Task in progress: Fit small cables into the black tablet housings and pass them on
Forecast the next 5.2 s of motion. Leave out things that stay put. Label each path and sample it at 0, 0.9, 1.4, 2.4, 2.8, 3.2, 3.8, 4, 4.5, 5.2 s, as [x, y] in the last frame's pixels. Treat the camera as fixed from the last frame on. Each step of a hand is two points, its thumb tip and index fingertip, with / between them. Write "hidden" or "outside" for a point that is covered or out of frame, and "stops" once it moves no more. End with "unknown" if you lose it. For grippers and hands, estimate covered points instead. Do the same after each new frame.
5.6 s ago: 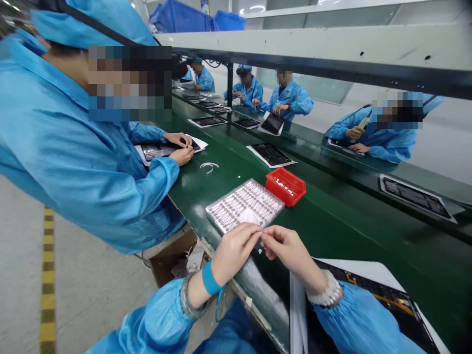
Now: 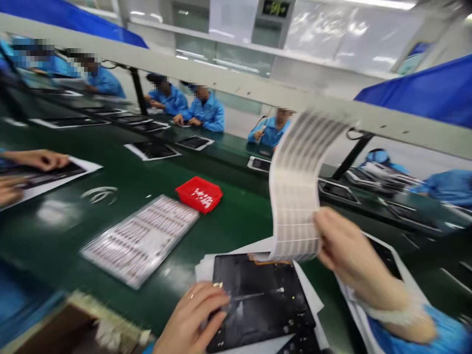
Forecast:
sheet of grey stickers: [299, 187] [192, 297] [191, 297] [192, 285] stops
small grey sticker: hidden hidden [204, 271] [219, 294] [223, 288] [222, 289] [222, 287] stops
right hand: [321, 212]/[322, 227] [217, 272]/[216, 275] [207, 274]/[205, 279] [226, 287]/[226, 296] [229, 283]/[229, 295] [229, 283]/[228, 296] [229, 284]/[228, 295] [233, 279]/[234, 290] [246, 278]/[246, 286] [246, 279]/[245, 287]

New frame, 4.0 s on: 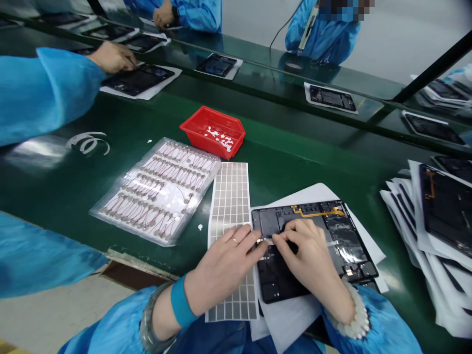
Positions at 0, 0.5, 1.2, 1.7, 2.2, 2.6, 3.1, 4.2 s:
black tablet housing on white liner: [313, 249] [313, 249] [313, 249] [313, 249] [313, 249] [340, 250] [306, 129] [306, 129]
sheet of grey stickers: [231, 239] [231, 239] [231, 239] [231, 239] [231, 239] [231, 239] [232, 252] [234, 246]
left hand: [252, 251]/[266, 243] [257, 239]/[267, 244] [254, 231]/[267, 242] [254, 233]/[270, 244] [247, 244]/[273, 243] [252, 247]/[278, 245] [230, 244]/[233, 223] [246, 226]/[243, 225]
right hand: [280, 234]/[281, 243] [295, 232]/[293, 238] [294, 233]/[292, 238] [294, 233]/[292, 238] [373, 229]/[368, 229] [401, 226]/[402, 226] [366, 129]/[361, 141] [255, 222]/[252, 225]

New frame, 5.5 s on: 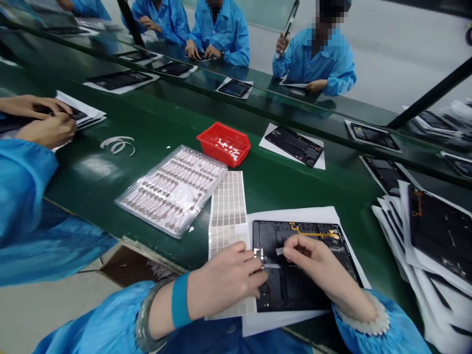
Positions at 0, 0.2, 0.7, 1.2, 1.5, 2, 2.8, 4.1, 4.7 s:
black tablet housing on white liner: [304, 265] [293, 267] [312, 266] [316, 268] stops
small grey sticker: [280, 251] [302, 248] [290, 262] [279, 264] [278, 264] [278, 263] [281, 262] stops
left hand: [265, 293]/[262, 279] [262, 327]/[261, 291] [297, 326]/[290, 308] [267, 276]/[274, 274] [267, 275]/[274, 273] [267, 275]/[274, 270] [270, 278]/[277, 267] [277, 279]/[281, 267] [277, 276]/[279, 263]
right hand: [284, 246]/[290, 255] [306, 246]/[309, 257] [295, 259]/[296, 269] [285, 260]/[285, 269] [285, 259]/[285, 269] [284, 259]/[284, 268] [294, 253]/[297, 259] [305, 248]/[305, 254] [304, 249]/[305, 255]

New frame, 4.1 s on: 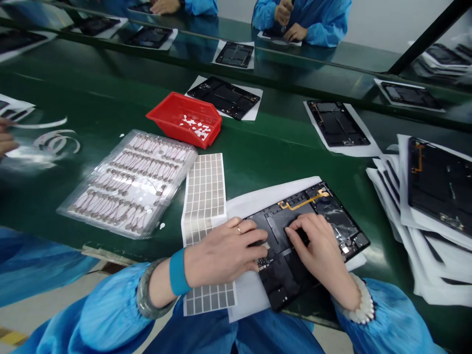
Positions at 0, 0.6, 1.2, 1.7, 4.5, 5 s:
black tablet housing on white liner: [336, 123] [336, 123] [336, 123] [336, 123] [275, 106] hidden
left hand: [260, 265]/[264, 252] [260, 263]/[263, 248] [260, 261]/[263, 254] [259, 268]/[268, 245] [250, 246]/[250, 235] [178, 249]/[187, 242]
right hand: [291, 228]/[292, 233] [291, 229]/[292, 234] [290, 229]/[292, 233] [290, 229]/[292, 234] [291, 104]/[294, 102] unknown

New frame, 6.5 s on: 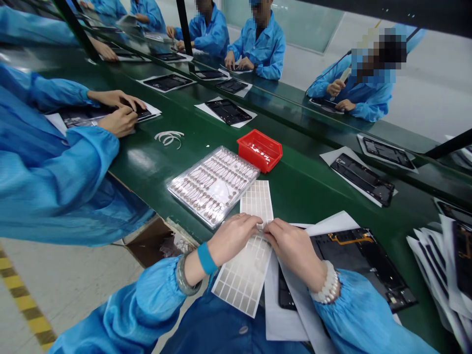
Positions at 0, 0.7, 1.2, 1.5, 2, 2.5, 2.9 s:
sheet of grey stickers: [247, 248] [253, 243] [261, 236] stops
small grey sticker: [261, 228] [324, 244] [315, 268] [315, 269] [315, 267] [316, 268] [319, 267]
left hand: [254, 228]/[261, 224] [274, 240]/[278, 234] [303, 269]/[308, 271] [302, 270]/[309, 272] [303, 271]/[317, 269] [301, 269]/[314, 269] [306, 267]/[315, 270]
right hand: [266, 231]/[268, 237] [325, 245]/[327, 255] [322, 265]/[320, 275] [322, 267]/[320, 276] [321, 265]/[321, 276] [324, 265]/[323, 275] [347, 262]/[342, 264]

